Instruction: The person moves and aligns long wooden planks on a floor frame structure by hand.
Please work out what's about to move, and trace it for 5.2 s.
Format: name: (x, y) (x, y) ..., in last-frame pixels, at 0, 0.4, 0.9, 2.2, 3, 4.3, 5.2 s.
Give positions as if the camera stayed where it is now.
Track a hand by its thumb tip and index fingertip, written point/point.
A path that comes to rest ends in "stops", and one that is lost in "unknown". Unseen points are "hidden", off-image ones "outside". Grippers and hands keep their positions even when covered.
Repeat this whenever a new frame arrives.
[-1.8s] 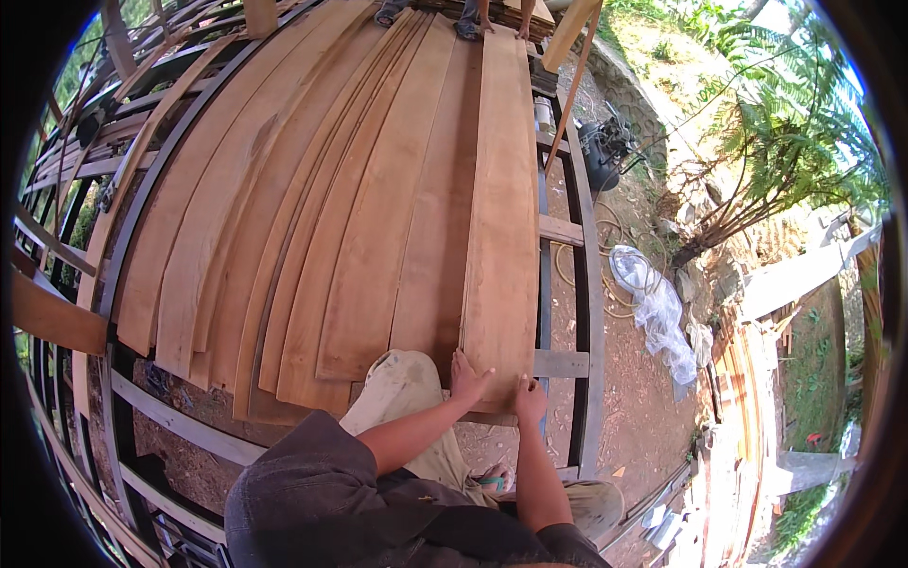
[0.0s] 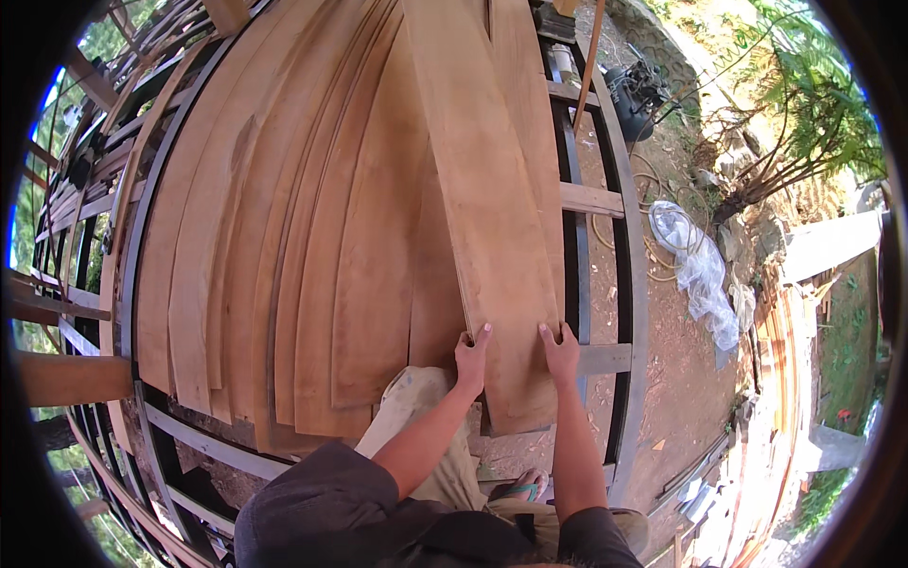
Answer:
wide pale wooden plank: (482, 185) (480, 180) (408, 180) (297, 231) stops
wide plank with dark knot holes: hidden hidden (464, 482) (340, 274) stops
reddish plank with striped grain: (533, 128) (533, 128) (533, 128) (530, 248) (515, 252) (528, 202) (532, 191)
left hand: (487, 327)/(484, 333) (487, 323)/(486, 342) (402, 319)/(395, 321) (466, 349)/(457, 340) (497, 365)/(473, 360) (515, 362)/(479, 347) (530, 370)/(491, 351)
right hand: (543, 326)/(557, 322) (549, 324)/(553, 324) (488, 345)/(506, 327) (554, 383)/(568, 387) (532, 416)/(521, 388) (550, 400)/(540, 382) (559, 343)/(568, 340)

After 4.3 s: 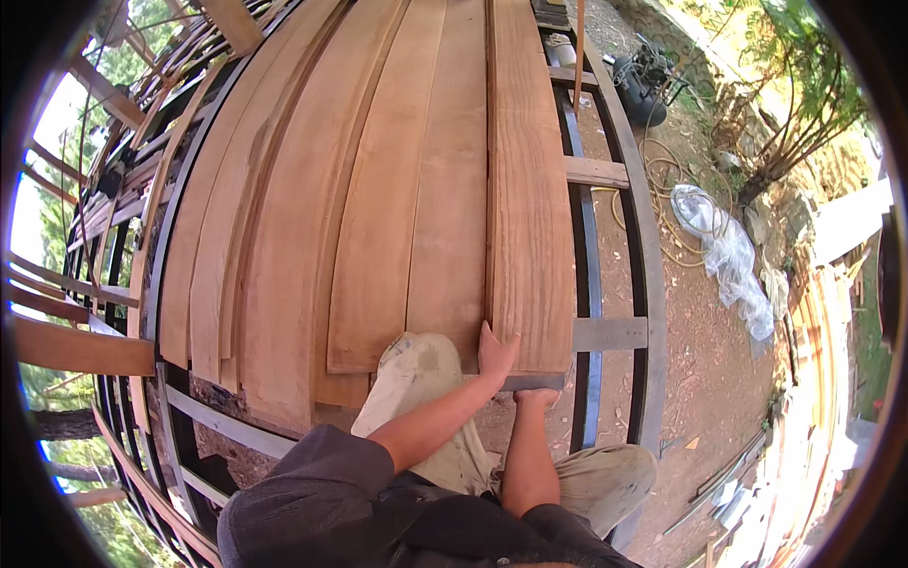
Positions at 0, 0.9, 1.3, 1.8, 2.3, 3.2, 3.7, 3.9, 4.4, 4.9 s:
reddish plank with striped grain: (529, 177) (488, 154) (481, 144) (488, 149) (480, 149) (358, 158) stops
narrow tan wooden plank: (383, 177) (383, 177) (383, 177) (383, 177) (383, 177) (383, 177) (383, 177) (383, 177) (388, 251) (396, 176)
left hand: (520, 337)/(485, 323) (537, 345)/(498, 328) (547, 347)/(506, 330) (545, 342)/(506, 326) (538, 341)/(496, 326) (476, 320)/(471, 305) (311, 291)/(284, 271) stops
right hand: (565, 382)/(555, 364) (568, 316)/(580, 315) (576, 317)/(585, 317) (575, 315)/(583, 318) (566, 315)/(577, 318) (537, 336)/(568, 320) (500, 356)/(526, 323) (495, 359)/(518, 330) (380, 371)/(397, 335) (393, 374)/(414, 344)

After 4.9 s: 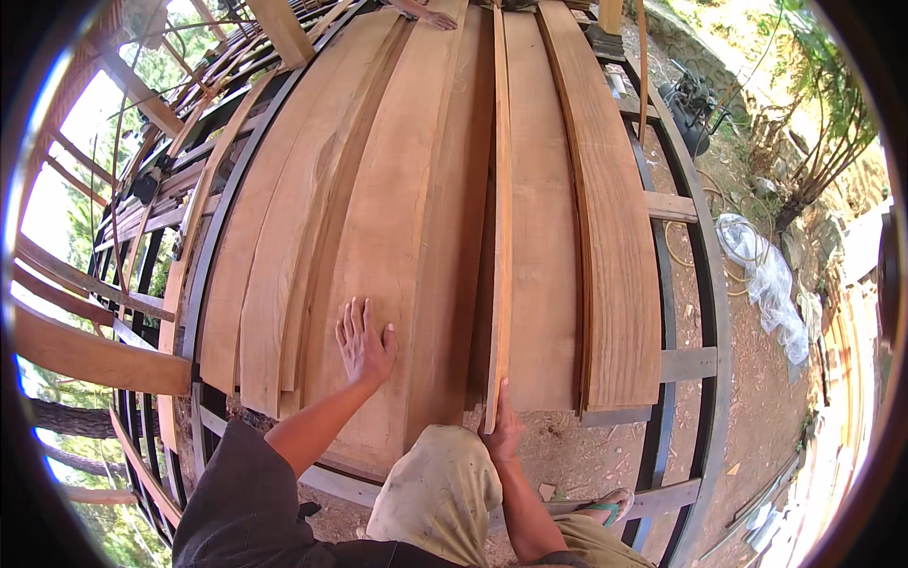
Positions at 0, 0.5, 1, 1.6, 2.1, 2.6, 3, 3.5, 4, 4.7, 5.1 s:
narrow tan wooden plank: (501, 206) (546, 192) (536, 206) (580, 198) (553, 207) (530, 210) (530, 210) (539, 218) (536, 266) stops
right hand: (482, 412)/(508, 381) (558, 441)/(584, 404) (554, 459)/(573, 430) (595, 429)/(600, 405) (532, 438)/(546, 431) (534, 422)/(526, 427) (535, 422)/(525, 428) (539, 406)/(527, 411) (548, 410)/(545, 417) (504, 388)/(514, 386) (614, 313)/(633, 295)

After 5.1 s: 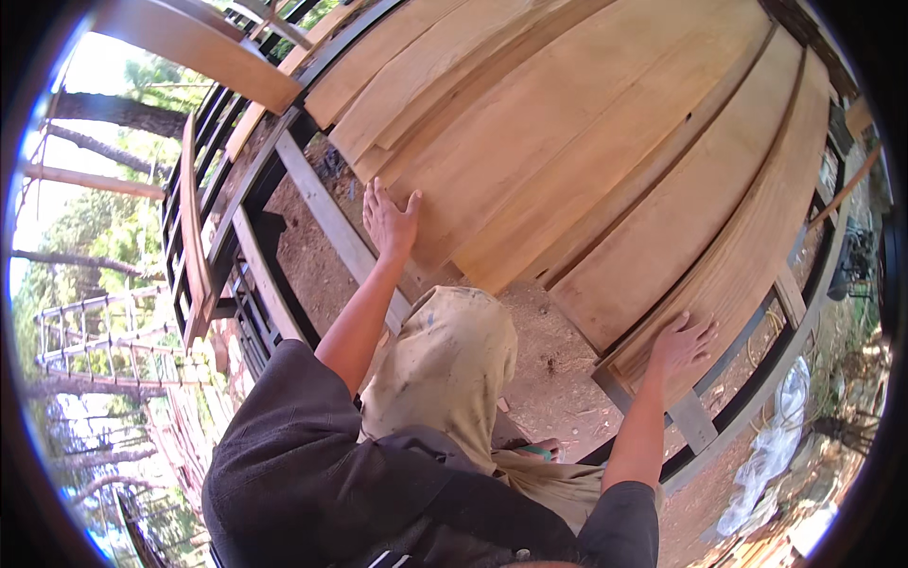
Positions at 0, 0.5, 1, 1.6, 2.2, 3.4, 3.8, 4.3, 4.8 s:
wide pale wooden plank: (518, 121) (521, 119) (522, 146) (591, 143) (672, 204) (682, 221) (643, 237) (658, 239) (680, 218)
wide plank with dark knot holes: hidden hidden hidden (489, 126) (489, 126) (524, 153) (491, 151) stops
left hand: (417, 194)/(381, 178) (410, 203)/(380, 195) (424, 216)/(386, 201) (438, 243)/(420, 236) (535, 225)/(542, 194) (445, 160)/(438, 170) (418, 140)/(419, 130) (567, 313)/(566, 264) (582, 294)/(585, 249)
right hand: (691, 315)/(715, 319) (685, 308)/(707, 309) (488, 262)/(499, 262) (491, 272)/(500, 282) (584, 331)/(587, 328) (609, 359)/(611, 363) (619, 349)/(627, 345) (590, 355)/(582, 334) (611, 347)/(600, 324)

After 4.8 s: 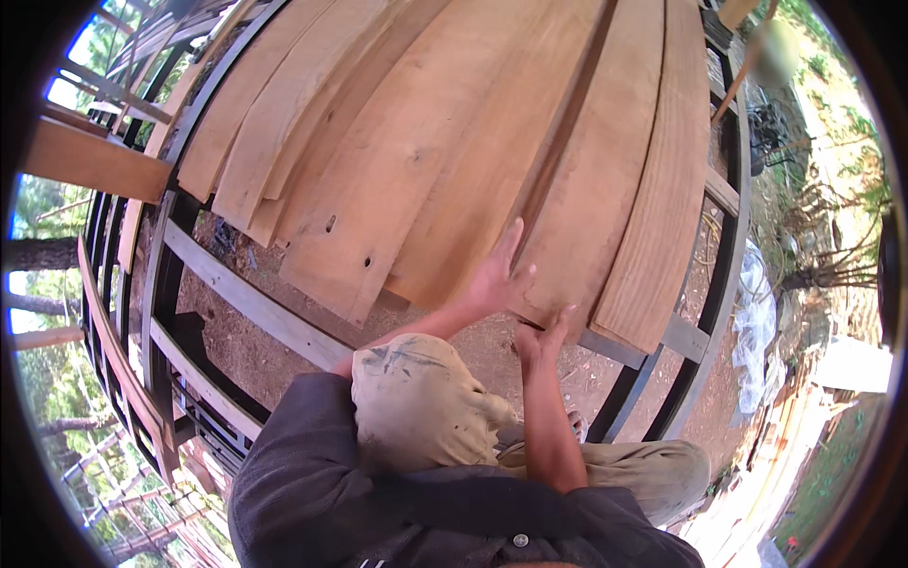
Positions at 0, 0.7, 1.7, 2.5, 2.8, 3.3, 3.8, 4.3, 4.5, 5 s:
wide plank with dark knot holes: (390, 149) (427, 115) (484, 140) (649, 163) (687, 171) (678, 193) (666, 231) (662, 246) (661, 231) (663, 185)
left hand: (531, 268)/(514, 222) (322, 235)/(302, 238) (390, 268)/(368, 257) (561, 273)/(544, 265) (615, 295)/(592, 290) (614, 300)/(587, 301) (587, 329)/(597, 275) (571, 363)/(589, 307) (572, 359)/(587, 305) (507, 270)/(502, 238)
right hand: (576, 304)/(553, 288) (423, 231)/(437, 227) (487, 255)/(487, 264) (641, 269)/(646, 273) (679, 278)/(681, 278) (678, 289)/(673, 292) (697, 359)/(684, 360) (637, 372)/(638, 343) (637, 364)/(637, 335) (630, 363)/(623, 341)

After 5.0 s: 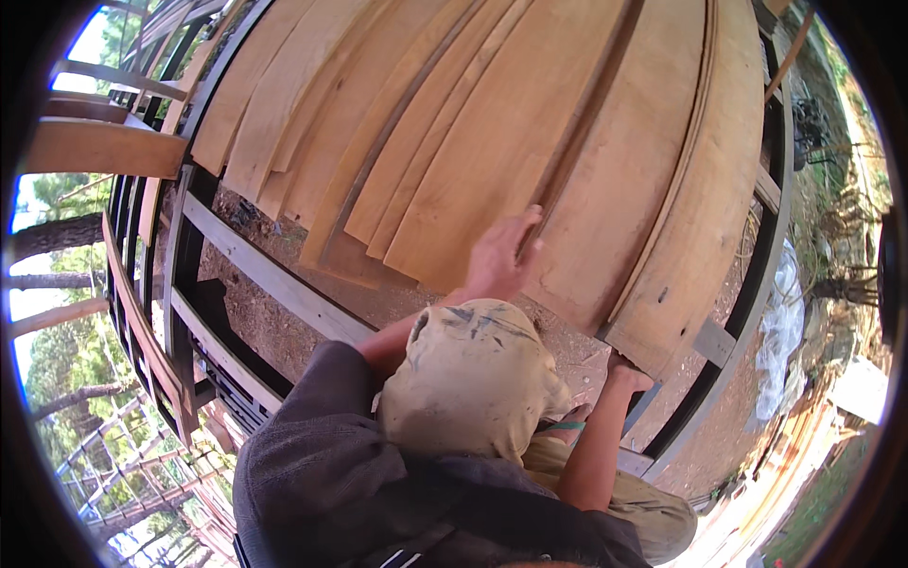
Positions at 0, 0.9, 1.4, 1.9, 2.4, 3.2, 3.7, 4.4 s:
wide plank with dark knot holes: (714, 177) (743, 171) stops
smooth orange-brown plank: (504, 128) (523, 91) (591, 111) (668, 144) (644, 139) (628, 162) (634, 166) (650, 141)
wooden plank with notched end: hidden (478, 89) (478, 89) (478, 89) (478, 89) (478, 89) (478, 89) (459, 96)
left hand: (535, 252)/(532, 217) (433, 243)/(405, 219) (459, 243)/(451, 236) (550, 302)/(546, 280) (538, 286)/(522, 247) (531, 265)/(519, 231) unknown
right hand: (656, 364)/(653, 339) (485, 272)/(477, 274) (516, 311)/(518, 305) (604, 343)/(607, 348) (594, 336)/(595, 334) (566, 344)/(543, 340) (559, 332)/(538, 323) (545, 314)/(524, 323)

